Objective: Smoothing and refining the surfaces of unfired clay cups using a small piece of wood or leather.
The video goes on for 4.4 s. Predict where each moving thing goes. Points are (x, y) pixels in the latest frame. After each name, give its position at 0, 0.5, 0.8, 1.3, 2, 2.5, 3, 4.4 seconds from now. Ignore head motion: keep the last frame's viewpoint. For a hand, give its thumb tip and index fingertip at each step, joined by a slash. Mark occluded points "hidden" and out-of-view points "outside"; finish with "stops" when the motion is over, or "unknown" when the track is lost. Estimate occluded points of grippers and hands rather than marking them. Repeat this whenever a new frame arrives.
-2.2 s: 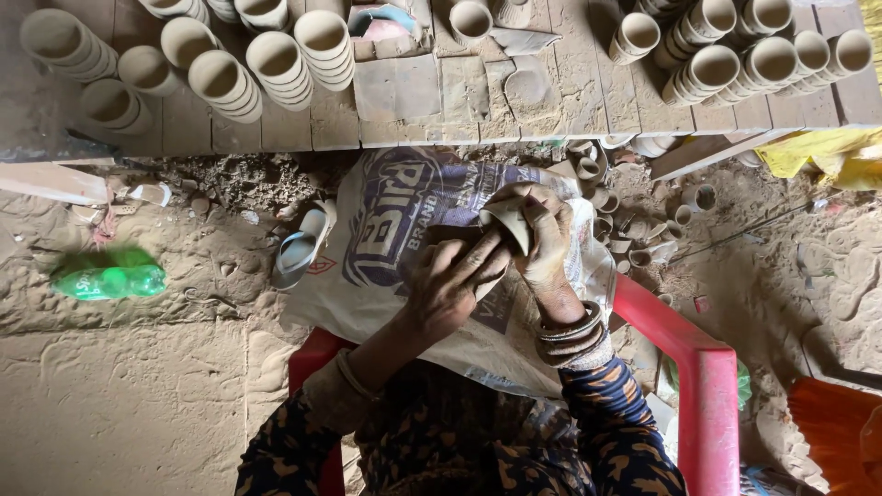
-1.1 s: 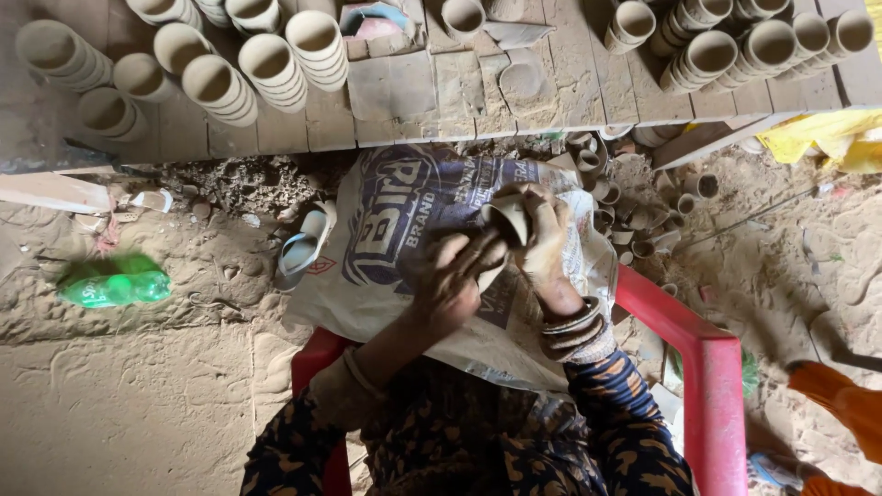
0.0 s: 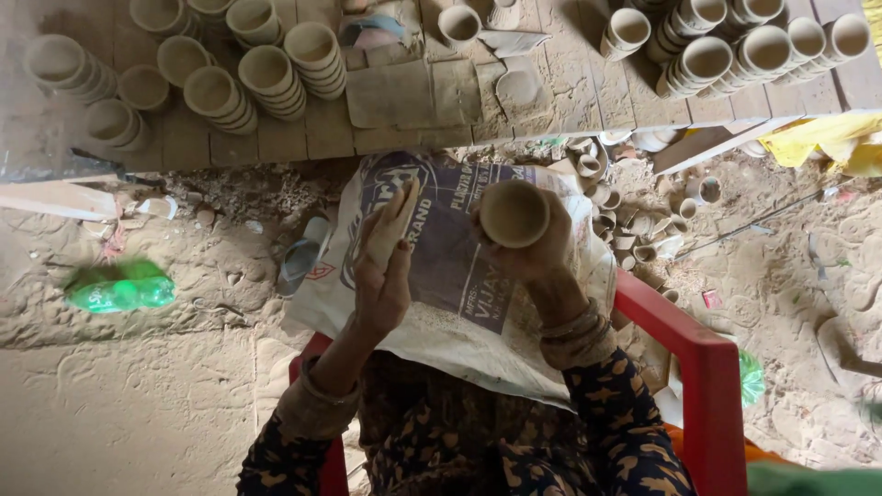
small unfired clay cup: (514, 215) (485, 255) (471, 275) (475, 271) (480, 267) (472, 253) (460, 234) (516, 226)
flat tan smoothing piece: (390, 226) (467, 283) (459, 256) (490, 261) (468, 262) (466, 255) (443, 239) (372, 240)
left hand: (401, 237)/(401, 197) (514, 353)/(537, 325) (439, 237)/(465, 215) (504, 257)/(515, 243) (465, 234)/(483, 214) (470, 226)/(486, 210) (410, 198)/(437, 184) (335, 213)/(363, 188)
right hand: (512, 223)/(499, 194) (376, 277)/(370, 269) (464, 264)/(459, 258) (477, 244)/(482, 240) (480, 246)/(475, 234) (475, 262)/(466, 259) (471, 237)/(465, 214) (559, 198)/(504, 186)

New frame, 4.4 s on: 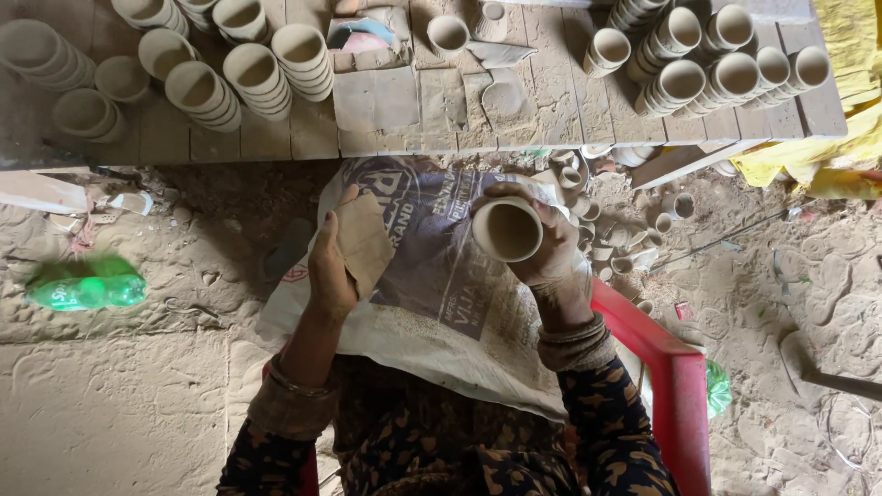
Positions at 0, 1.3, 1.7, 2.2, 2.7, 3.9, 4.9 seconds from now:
small unfired clay cup: (506, 230) (513, 233) (499, 235) (490, 228) (616, 50) (601, 36) (601, 36)
small unfired clay cup: (446, 36) (446, 36) (446, 36) (446, 36) (446, 36) (460, 22) (502, 227)
flat tan smoothing piece: (362, 241) (461, 268) (426, 245) (386, 218) (324, 222) (343, 224) (485, 235)
left hand: (327, 212)/(355, 189) (496, 278)/(494, 238) (478, 260)/(476, 212) (368, 190)/(382, 159) (284, 196)/(306, 176) (305, 202)/(328, 192) (474, 214)/(475, 177)
right hand: (549, 203)/(495, 190) (539, 213)/(514, 206) (518, 213)/(477, 213) (517, 201)/(479, 205) (625, 48)/(616, 50) (486, 54)/(471, 56) (521, 189)/(482, 187)

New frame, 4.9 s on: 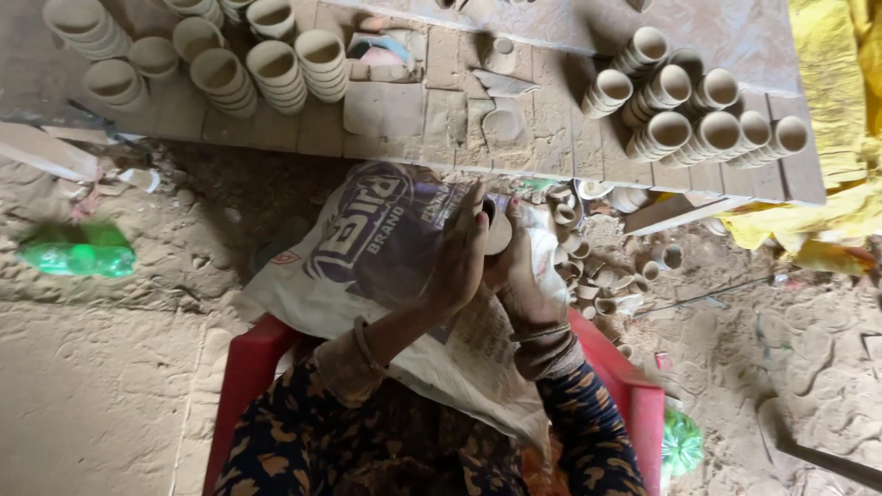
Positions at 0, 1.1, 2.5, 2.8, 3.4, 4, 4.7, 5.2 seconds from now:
left hand: (469, 212)/(475, 181) (525, 286)/(541, 266) (499, 369)/(540, 353) (525, 252)/(545, 227) (536, 314)/(548, 304) (520, 343)/(532, 330) (518, 356)/(541, 330) (499, 244)/(514, 244)
right hand: (519, 203)/(483, 198) (514, 234)/(572, 236) (492, 277)/(466, 282) (522, 266)/(523, 249) (514, 250)/(531, 238) (447, 262)/(453, 247) (505, 261)/(505, 261) (499, 265)/(495, 251)

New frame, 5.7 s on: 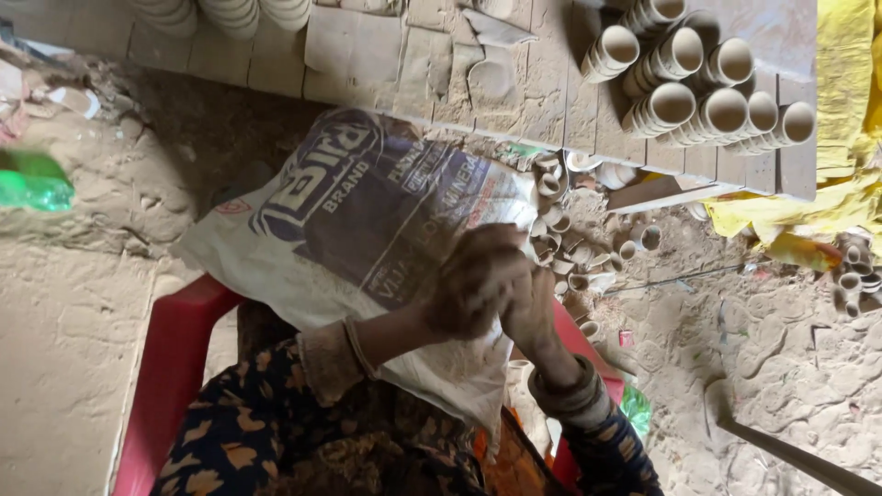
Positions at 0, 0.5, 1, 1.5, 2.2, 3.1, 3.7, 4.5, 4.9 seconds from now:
small unfired clay cup: hidden hidden hidden hidden hidden (545, 265) (522, 252) (525, 253) (515, 260)
flat tan smoothing piece: hidden hidden hidden (486, 290) (478, 253) (430, 222) (484, 240) (524, 281) hidden
left hand: (518, 286)/(526, 267) (530, 343)/(552, 307) (515, 271)/(526, 250) (516, 259)/(527, 243) (505, 244)/(520, 229) (433, 196)/(434, 201) (517, 275)/(535, 260) (532, 270)/(535, 265) (514, 293)/(522, 286)
right hand: (499, 276)/(502, 257) (518, 259)/(494, 242) (495, 249)/(492, 227) (507, 278)/(502, 271) (502, 263)/(500, 238) (573, 242)/(514, 242) (545, 236)/(523, 226) (545, 241)/(531, 230) (515, 247)/(512, 231)

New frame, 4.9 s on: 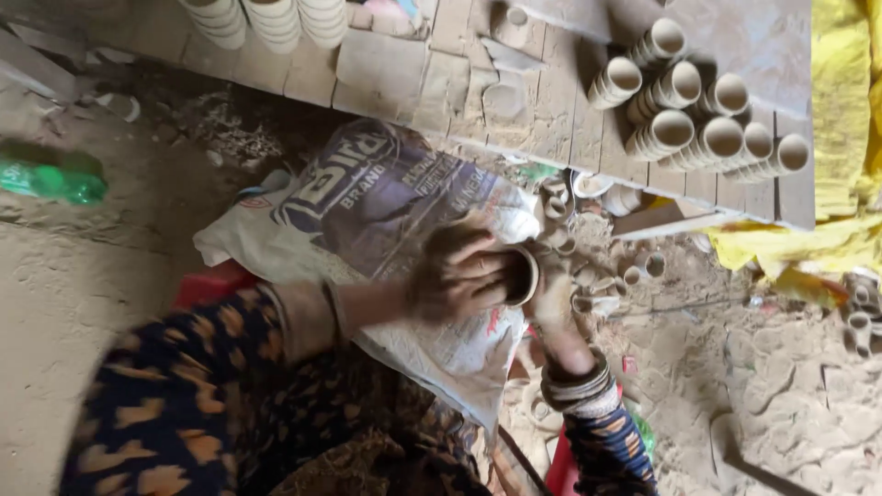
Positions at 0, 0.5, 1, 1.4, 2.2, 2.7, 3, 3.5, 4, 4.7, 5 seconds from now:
small unfired clay cup: (518, 276) (521, 272) (509, 274) (553, 257) (544, 264) (524, 253) (527, 272) (545, 246) (565, 268) (554, 266) (541, 260)
flat tan smoothing piece: hidden hidden hidden (536, 269) (527, 270) (522, 271) (521, 269) (519, 266) (454, 211) (489, 225) (542, 298)
left hand: (517, 304)/(525, 298) (527, 288)/(532, 276) (508, 300)/(510, 284) (537, 304)/(542, 294) (523, 203)/(538, 253) (535, 267)/(540, 256) (525, 227)/(537, 253) (517, 282)/(527, 271) (452, 224)/(459, 211) (489, 239)/(499, 193) (542, 342)/(587, 325)
right hand: (519, 263)/(516, 248) (520, 258)/(530, 243) (525, 251)/(507, 243) (547, 259)/(544, 240) (562, 236)/(529, 227) (559, 252)/(540, 243) (559, 239)/(518, 241) (575, 242)/(551, 230) (602, 248)/(530, 249) (580, 240)/(530, 248) (559, 251)/(520, 254)

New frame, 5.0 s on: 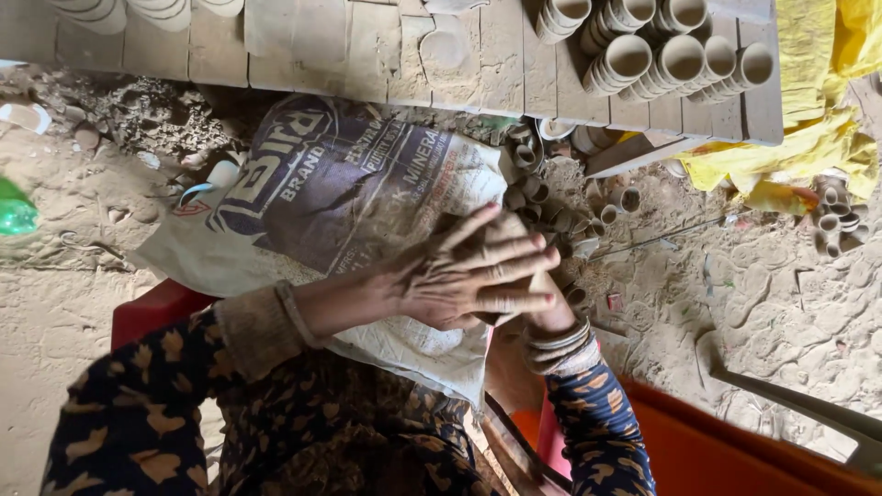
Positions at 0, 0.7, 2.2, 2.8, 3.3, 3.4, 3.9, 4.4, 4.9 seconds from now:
small unfired clay cup: (496, 224) (457, 218) (446, 244) (467, 210) (478, 211) (468, 214) (484, 198) (477, 205) (475, 236)
flat tan smoothing piece: (499, 269) (413, 203) (413, 218) (425, 181) (446, 205) (432, 180) (454, 210) (443, 208) (405, 207)
left hand: (509, 312)/(546, 289) (407, 167)/(436, 169) (411, 193)/(440, 170) (413, 194)/(437, 154) (461, 213)/(456, 162) (444, 169)/(444, 119) (463, 211)/(452, 154) (452, 209)/(445, 167) (382, 190)/(410, 151)
right hand: (516, 209)/(477, 221) (452, 250)/(465, 210) (429, 266)/(461, 222) (470, 245)/(475, 215) (466, 249)/(468, 238) (460, 253)/(461, 244) (471, 245)/(474, 237) (469, 251)/(467, 240) (515, 213)/(497, 206)

